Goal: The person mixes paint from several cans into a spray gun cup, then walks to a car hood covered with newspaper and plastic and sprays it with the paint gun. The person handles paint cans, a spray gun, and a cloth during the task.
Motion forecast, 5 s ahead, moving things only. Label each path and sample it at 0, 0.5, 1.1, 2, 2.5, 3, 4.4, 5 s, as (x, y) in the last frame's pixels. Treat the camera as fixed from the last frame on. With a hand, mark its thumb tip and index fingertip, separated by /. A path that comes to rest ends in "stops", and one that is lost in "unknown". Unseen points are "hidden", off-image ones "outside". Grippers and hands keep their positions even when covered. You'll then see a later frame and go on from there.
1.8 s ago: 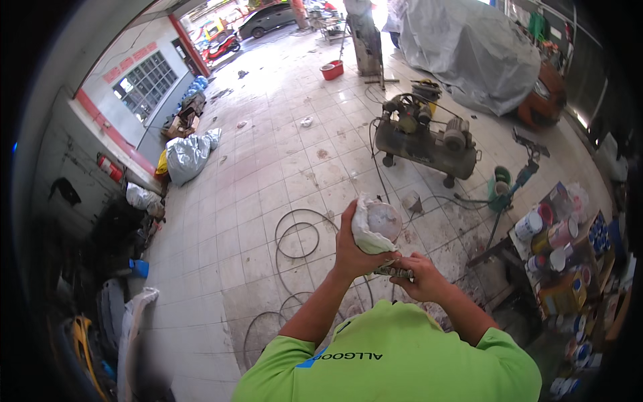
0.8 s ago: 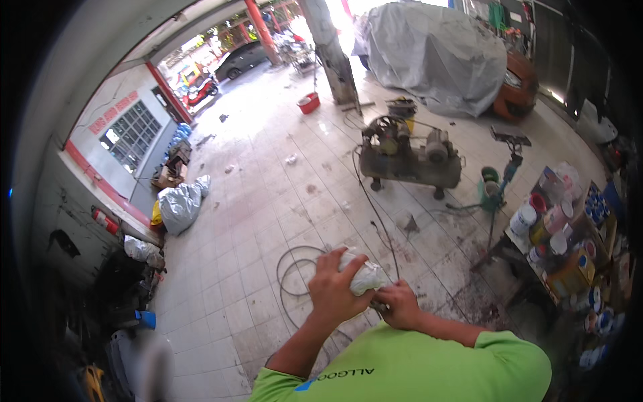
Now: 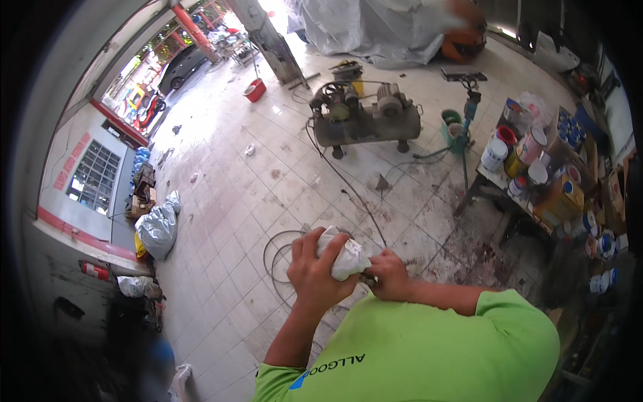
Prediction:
metal paint spray gun with cup: (362, 269) (355, 271) (337, 268) (274, 274) (266, 221) (212, 151) (195, 113) (194, 98)
white wiping cloth: (347, 256) (338, 260) (291, 247) (255, 221) (256, 226) (223, 207) (196, 125) (193, 109)
left hand: (349, 263)/(344, 235) (346, 267)/(339, 239) (315, 269)/(316, 223) (230, 228)/(281, 230) (254, 238)/(274, 216) (210, 212)/(228, 199) (196, 121)/(198, 121) (194, 106)/(195, 106)
right hand: (370, 282)/(352, 272) (374, 288)/(357, 280) (360, 292)/(350, 282) (310, 299)/(302, 285) (279, 235)/(275, 225) (223, 160)/(220, 153) (195, 111)/(193, 109) (191, 100)/(190, 97)

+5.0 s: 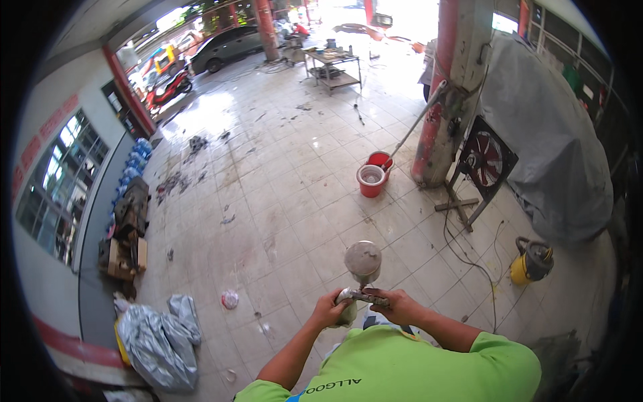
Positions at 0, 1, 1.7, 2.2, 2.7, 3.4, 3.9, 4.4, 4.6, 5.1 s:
metal paint spray gun with cup: (363, 276) (320, 115) (336, 78) (346, 65) (347, 57) (362, 85) (378, 84) (401, 50) (407, 45) (416, 42)
white wiping cloth: (347, 310) hidden (293, 115) (298, 102) (323, 65) hidden hidden hidden hidden hidden
thin blue air hose with coupler: (359, 109) (359, 109) (359, 109) (359, 109) (359, 109) (359, 109) (363, 95) (376, 52) (383, 50) (388, 45)
left hand: (350, 301)/(351, 294) (259, 215)/(255, 221) (295, 104)/(291, 104) (296, 105)/(294, 106) (324, 55)/(324, 52) (355, 113)/(359, 114) (361, 101)/(362, 105) (382, 58)/(382, 60) (389, 54)/(389, 56) (399, 50)/(400, 51)
right hand: (372, 310)/(363, 289) (317, 125)/(316, 117) (330, 83)/(333, 78) (340, 69)/(343, 65) (341, 59)/(346, 57) (354, 85)/(359, 86) (372, 82)/(377, 86) (396, 51)/(402, 52) (403, 46)/(409, 47) (412, 43)/(417, 44)

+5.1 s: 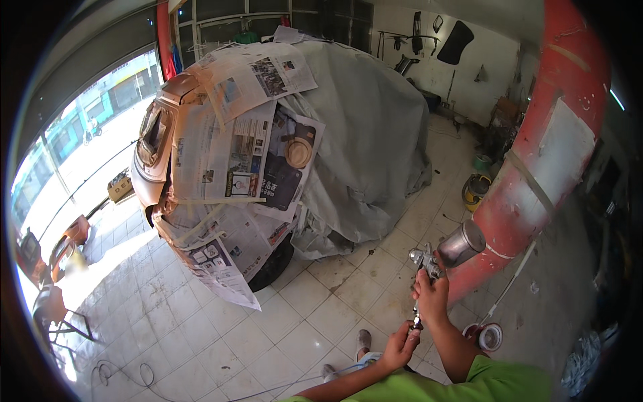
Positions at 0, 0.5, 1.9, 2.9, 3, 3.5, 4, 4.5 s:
metal paint spray gun with cup: (444, 253) (431, 202) (421, 197) (376, 216) (379, 213) (355, 227) (251, 284) (158, 301)
thin blue air hose with coupler: (291, 384) (386, 263) (396, 233) hidden hidden (256, 278) (191, 329) (151, 346)
newspaper sheet with dark advert: (289, 161) (289, 161) (289, 161) (283, 178) (284, 179) (286, 173) stops
left hand: (415, 330)/(418, 327) (386, 250)/(389, 258) (373, 212)/(375, 212) (261, 132)/(261, 136) (264, 134)/(264, 138) (304, 314)/(297, 316) (270, 351)/(268, 346) (204, 345)/(205, 338)
right hand: (419, 274)/(431, 253) (405, 206)/(420, 199) (403, 207)/(413, 197) (363, 230)/(367, 223) (365, 228)/(370, 220) (347, 242)/(348, 231) (251, 307)/(245, 289) (158, 325)/(154, 309)

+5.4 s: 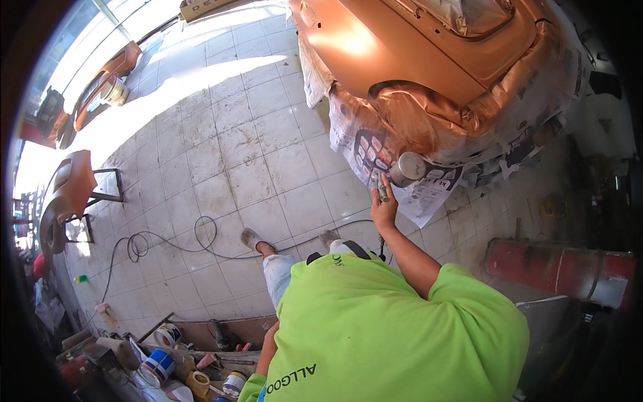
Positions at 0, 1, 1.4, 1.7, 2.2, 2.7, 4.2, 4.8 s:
metal paint spray gun with cup: (394, 177) (276, 108) (207, 72) (194, 70) (169, 64) (155, 63) (175, 45) (211, 59)
thin blue air hose with coupler: (271, 251) (279, 165) (238, 110) (214, 81) (187, 55) (171, 54) (172, 64) (197, 103)
left hand: (288, 320)/(280, 315) (203, 131)/(209, 128) (193, 67)/(195, 62) (187, 72)/(192, 67) (169, 69)/(172, 68) (154, 69)/(156, 71) (161, 78)/(165, 80) (188, 86)/(189, 95)
right hand: (373, 187)/(383, 174) (256, 115)/(267, 102) (198, 89)/(198, 72) (181, 85)/(179, 69) (154, 75)/(157, 63) (142, 76)/(143, 66) (163, 53)/(176, 45) (196, 58)/(201, 60)

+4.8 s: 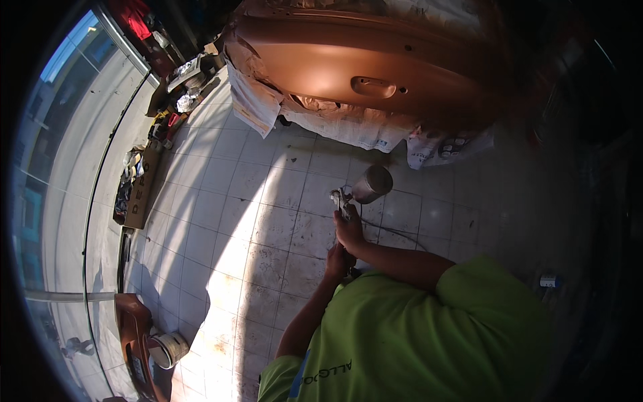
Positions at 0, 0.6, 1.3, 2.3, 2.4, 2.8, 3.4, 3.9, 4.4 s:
metal paint spray gun with cup: (357, 194) (432, 172) (360, 158) (375, 148) (393, 153) (454, 161) (427, 153) (324, 142) (275, 115)
thin blue air hose with coupler: (397, 233) (396, 217) (384, 206) (397, 207) (410, 212) (446, 227) (435, 222) (363, 199) (341, 189)
left hand: (339, 244)/(347, 248) (275, 305)/(275, 306) (221, 246)/(224, 246) (221, 235)/(222, 235) (228, 232)/(229, 230) (247, 213)/(249, 209) (244, 212)/(247, 209) (274, 169)/(281, 169) (260, 166)/(268, 160)
right hand: (332, 212)/(335, 208) (415, 170)/(417, 173) (342, 154)/(341, 163) (355, 146)/(355, 156) (374, 150)/(374, 160) (439, 154)/(436, 161) (411, 147)/(410, 156) (303, 138)/(304, 149) (258, 119)/(262, 129)

